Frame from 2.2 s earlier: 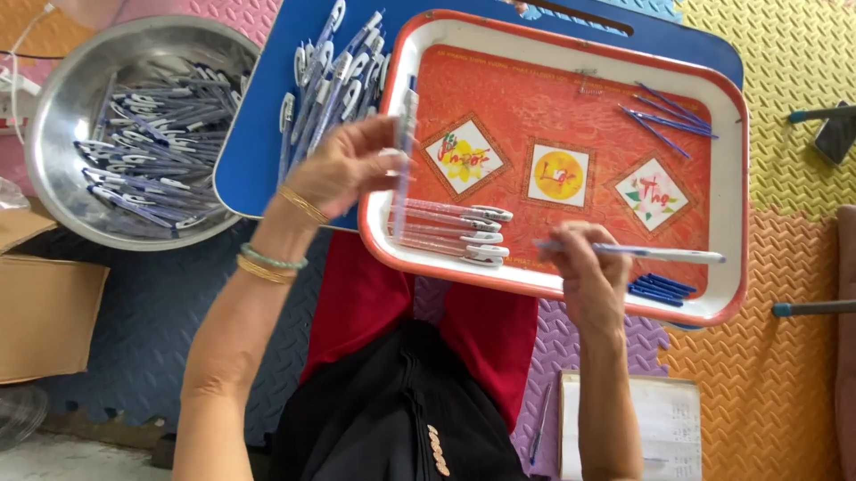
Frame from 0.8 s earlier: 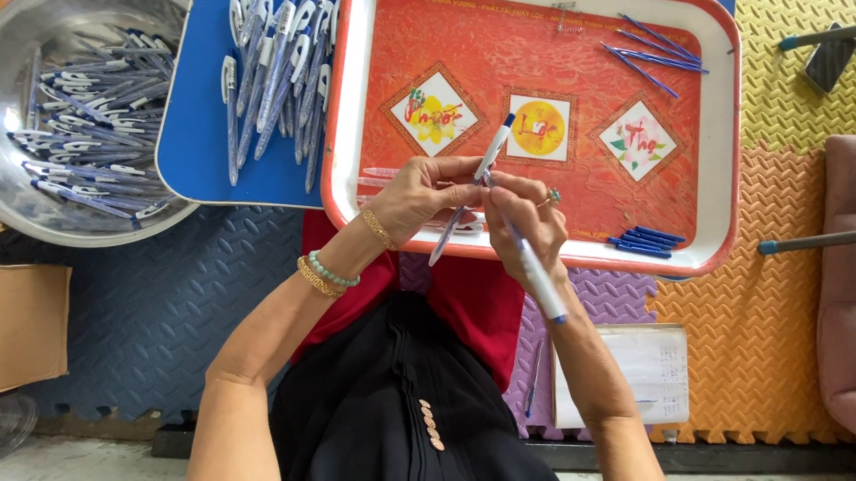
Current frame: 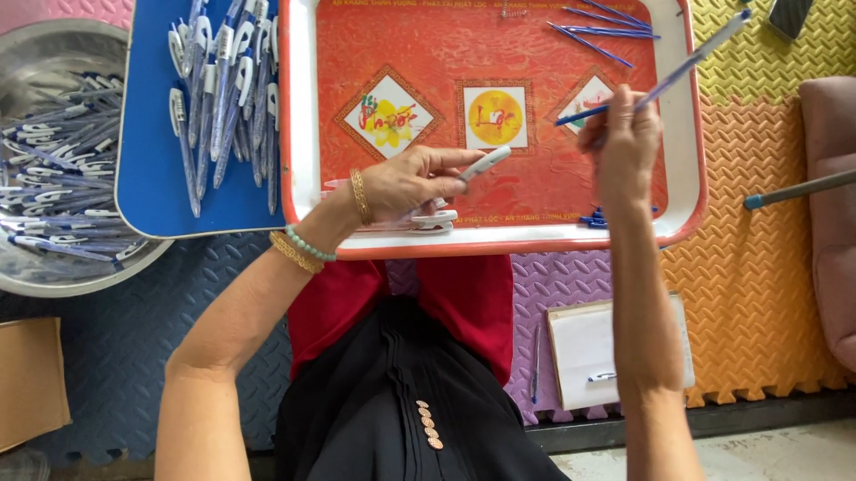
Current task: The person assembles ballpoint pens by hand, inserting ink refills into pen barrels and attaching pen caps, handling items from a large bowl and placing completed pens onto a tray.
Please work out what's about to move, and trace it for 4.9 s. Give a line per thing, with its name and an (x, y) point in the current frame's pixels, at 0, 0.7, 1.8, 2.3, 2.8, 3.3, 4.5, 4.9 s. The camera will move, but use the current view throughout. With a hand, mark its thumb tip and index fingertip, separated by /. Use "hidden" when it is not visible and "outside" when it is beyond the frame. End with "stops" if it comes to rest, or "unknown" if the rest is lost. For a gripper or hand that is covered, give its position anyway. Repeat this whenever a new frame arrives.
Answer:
blue and white ballpoint pen: (686, 65) (678, 107) (565, 84) (631, 88) (609, 164) (607, 161) (601, 161) (598, 160)
clear pen barrel with white clip: (455, 180) (470, 99) (393, 157) (393, 172) stops
clear pen barrel with white clip: hidden hidden hidden hidden (250, 98) (250, 98) (253, 110) (261, 130)
short blue pen plunger: (583, 115) (619, 142) hidden hidden hidden hidden hidden hidden
thin blue ink refill: hidden (548, 125) (589, 51) (581, 68) stops
left hand: (463, 190)/(487, 158) (490, 117)/(501, 110) (404, 157)/(412, 146) (400, 173)/(408, 164) (267, 147)/(261, 118) (258, 152)/(249, 130) (256, 147)/(232, 105) (257, 161)/(244, 128)
right hand: (624, 88)/(611, 110) (654, 126)/(645, 137) (572, 100)/(582, 94) (581, 119)/(559, 135) (572, 168)/(536, 164) (571, 168)/(538, 162) (566, 167)/(536, 163) (562, 166)/(532, 164)

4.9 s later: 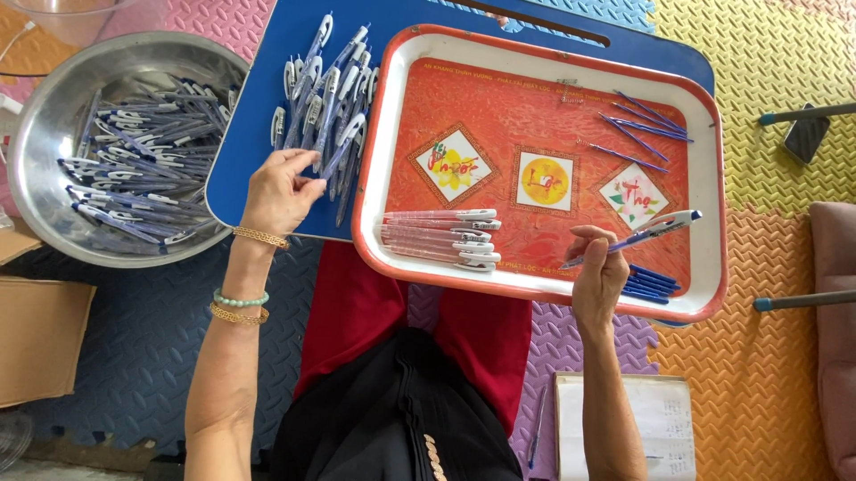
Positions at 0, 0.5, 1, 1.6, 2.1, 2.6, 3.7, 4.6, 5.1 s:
blue and white ballpoint pen: (635, 238) (609, 216) (565, 189) (575, 229) (577, 229) (550, 264) (696, 217) (620, 195) (617, 152)
clear pen barrel with white clip: (334, 156) (418, 177) (481, 224) (479, 231) (480, 232) (493, 233) (528, 229) (470, 197) (444, 209)
short blue pen plunger: hidden (417, 102) (515, 171) (505, 176) (506, 177) (521, 178) (647, 273) stops
thin blue ink refill: hidden hidden hidden hidden hidden hidden (586, 223) (600, 194) (596, 151)
left hand: (322, 182)/(319, 152) (424, 228)/(430, 174) (476, 235)/(493, 209) (479, 243)/(495, 209) (481, 246)/(495, 211) (494, 244)/(506, 211) (510, 229)/(512, 237) (460, 198)/(472, 194) (471, 188)/(477, 176)
right hand: (601, 237)/(572, 231) (565, 210)/(543, 213) (532, 192)/(517, 184) (510, 216)/(518, 215) (515, 217)/(520, 216) (507, 232)/(503, 237) (688, 238)/(688, 239) (625, 206)/(631, 195) (610, 169)/(623, 171)

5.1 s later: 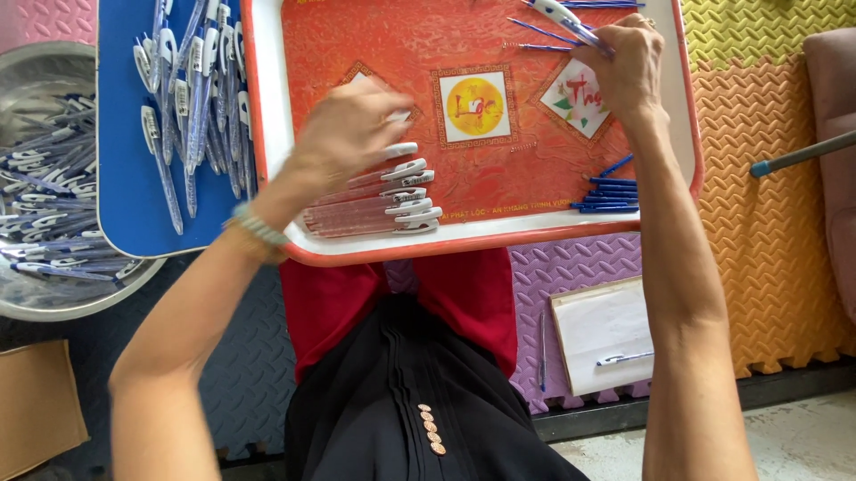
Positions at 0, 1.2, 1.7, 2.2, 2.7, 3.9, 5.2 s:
blue and white ballpoint pen: (575, 27) (569, 28) (600, 23) (741, 19) (646, 124) (511, 151) (450, 268)
clear pen barrel with white clip: (364, 158) (330, 181) stops
clear pen barrel with white clip: hidden hidden hidden hidden (169, 84) (376, 172) (392, 190)
short blue pen plunger: hidden hidden hidden hidden hidden (331, 103) (362, 124)
thin blue ink refill: (548, 48) (548, 48) (588, 36) hidden hidden hidden hidden
thin blue ink refill: (551, 33) (545, 39) (565, 22) hidden hidden hidden hidden
left hand: (408, 121)/(413, 104) (514, 63)/(499, 55) (497, 31)/(489, 31) unknown
right hand: (572, 51)/(586, 49) (572, 51)/(584, 52) (606, 42)/(616, 36) (701, 45)/(676, 39) (604, 118)/(566, 148) (446, 151)/(446, 148) (404, 199)/(398, 199)

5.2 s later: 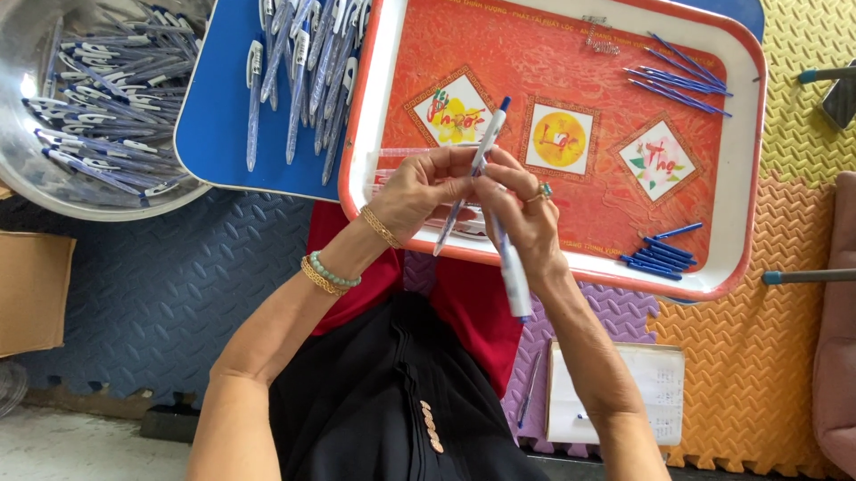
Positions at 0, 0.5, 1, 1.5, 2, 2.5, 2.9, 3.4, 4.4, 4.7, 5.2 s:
blue and white ballpoint pen: (510, 259) (594, 94) (726, 143) (715, 211) (665, 150) (654, 159) (732, 125) (488, 162) (645, 215) (691, 195) (621, 191)
clear pen barrel with white clip: (472, 176) (465, 189) (436, 182) (451, 188) (408, 157) (379, 121) (417, 131) (438, 148) (450, 163) stops
clear pen barrel with white clip: hidden hidden hidden hidden hidden hidden hidden hidden (298, 96) (295, 99) (410, 133)
short blue pen plunger: (504, 103) (549, 151) (659, 195) (659, 201) (657, 210) stops
thin blue ink refill: hidden hidden (510, 160) (527, 177) (556, 162) (569, 164) (638, 121) (644, 100) stops
left hand: (482, 184)/(490, 158) (472, 201)/(493, 163) (447, 190)/(473, 165) (470, 197)/(491, 177) (415, 159)/(442, 147) (416, 144)/(398, 133) (431, 133)/(440, 125) (445, 151)/(464, 133) (306, 103)/(296, 77) (298, 114)/(293, 76) (410, 138)/(422, 117)
right hand: (487, 186)/(483, 184) (545, 131)/(531, 144) (682, 177)/(669, 191) (663, 190)/(637, 203) (611, 159)/(600, 173) (625, 159)/(616, 180) (690, 129)/(684, 131) (494, 171)/(498, 163) (645, 226)/(650, 220) (653, 202)/(627, 211) (543, 164)/(542, 166)

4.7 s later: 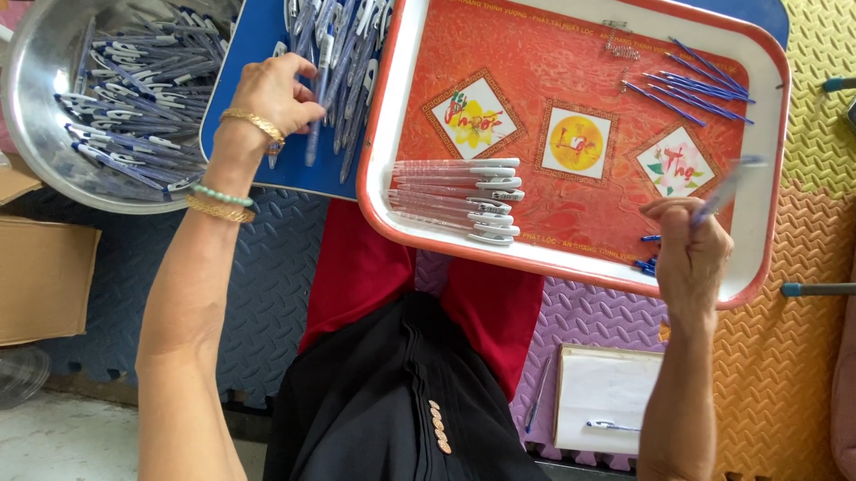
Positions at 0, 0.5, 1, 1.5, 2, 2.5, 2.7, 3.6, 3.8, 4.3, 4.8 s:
blue and white ballpoint pen: (716, 200) (644, 193) (603, 167) (607, 175) (605, 201) (653, 130) (660, 107) (675, 131) (731, 135) (758, 143) (755, 146)
clear pen barrel with white clip: (318, 96) (433, 131) (483, 166) (484, 164) (487, 175) (504, 185) (503, 196) (495, 200) (468, 178) (467, 150) (437, 115)
short blue pen plunger: hidden (443, 44) (518, 97) (516, 96) (524, 106) (565, 140) (570, 157) hidden hidden hidden hidden
thin blue ink refill: hidden hidden hidden hidden hidden hidden hidden (574, 175) (594, 166) (627, 164) (628, 165)
left hand: (321, 112)/(317, 74) (433, 136)/(445, 116) (484, 172)/(504, 141) (484, 169)/(507, 149) (494, 177)/(510, 150) (502, 195)/(532, 163) (502, 207)/(533, 176) (495, 206)/(529, 183) (474, 182)/(504, 165) (468, 144)/(491, 146) (476, 122)/(461, 133)
right hand: (675, 206)/(648, 215) (565, 165)/(564, 167) (525, 152)/(535, 151) (519, 154)/(532, 154) (512, 161)/(519, 166) (589, 131)/(574, 118) (597, 134)/(583, 155) (612, 165)/(601, 158) (660, 157)/(647, 159) (693, 157)/(676, 164) (697, 157)/(681, 170)

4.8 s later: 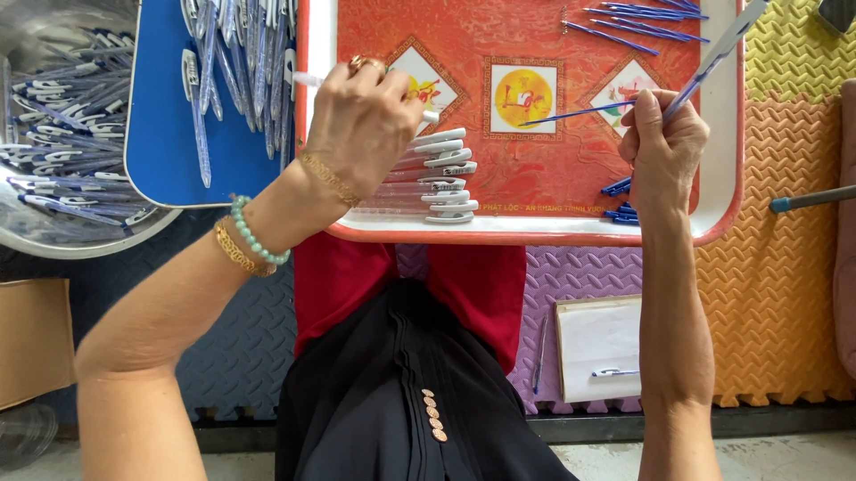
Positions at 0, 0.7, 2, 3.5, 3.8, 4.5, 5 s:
blue and white ballpoint pen: (704, 67) (741, 40) outside (568, 76) (554, 79) (551, 81) (485, 192)
clear pen barrel with white clip: (364, 98) (389, 138) hidden hidden hidden hidden hidden
blue and white ballpoint pen: hidden hidden (225, 15) (380, 93) (415, 108) (428, 111) (435, 115)
thin blue ink refill: (578, 112) (638, 54) hidden hidden hidden hidden hidden
left hand: (408, 97)/(394, 112) (399, 134)/(402, 132) (216, 20)/(192, 28) (374, 71)/(387, 46) (413, 85)/(431, 72) (423, 92)/(438, 72) (432, 99)/(445, 83)
right hand: (646, 90)/(633, 107) (707, 45)/(708, 47) (558, 7)/outside (478, 85)/(493, 72) (462, 78)/(472, 70) (469, 76)/(475, 74) (443, 120)/(439, 123)

